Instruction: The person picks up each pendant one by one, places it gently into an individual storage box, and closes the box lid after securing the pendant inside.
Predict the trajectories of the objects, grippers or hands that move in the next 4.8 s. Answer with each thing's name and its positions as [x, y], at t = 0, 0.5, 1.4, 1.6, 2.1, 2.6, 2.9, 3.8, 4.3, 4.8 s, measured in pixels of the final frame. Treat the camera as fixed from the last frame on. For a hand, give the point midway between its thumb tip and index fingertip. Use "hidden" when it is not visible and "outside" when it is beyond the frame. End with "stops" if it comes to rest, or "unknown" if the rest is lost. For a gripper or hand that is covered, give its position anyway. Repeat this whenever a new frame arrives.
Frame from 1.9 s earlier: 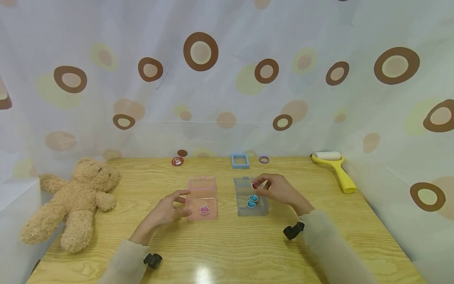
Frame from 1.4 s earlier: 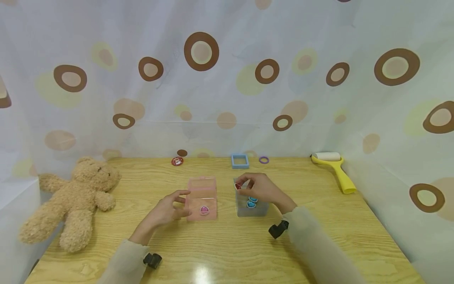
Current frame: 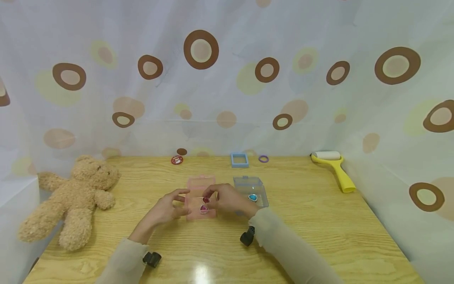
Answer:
right hand: [210, 200] [210, 201] [212, 194] [212, 190] [213, 183] [215, 183] [215, 184] [219, 174] [219, 176] [219, 178]

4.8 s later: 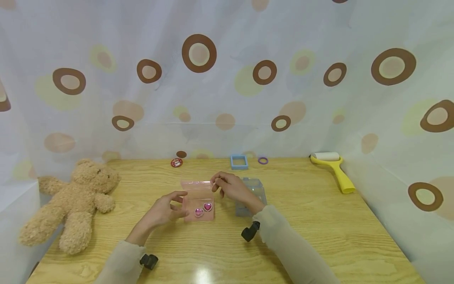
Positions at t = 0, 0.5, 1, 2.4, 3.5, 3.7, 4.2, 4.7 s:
left hand: [195, 200] [193, 202] [194, 198] [190, 192] [218, 189] [227, 189] [242, 195] [246, 199]
right hand: [219, 180] [217, 190] [216, 196] [223, 190] [254, 175] [258, 174] [264, 177] [263, 180]

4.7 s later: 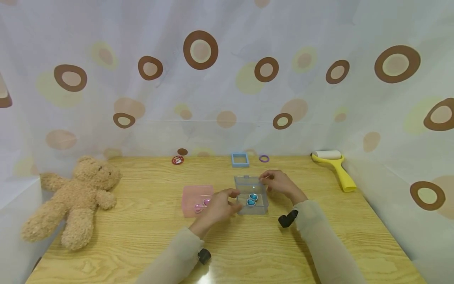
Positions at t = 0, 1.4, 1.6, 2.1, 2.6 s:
right hand: [264, 178] [269, 167] [272, 168] [268, 182] [268, 189]

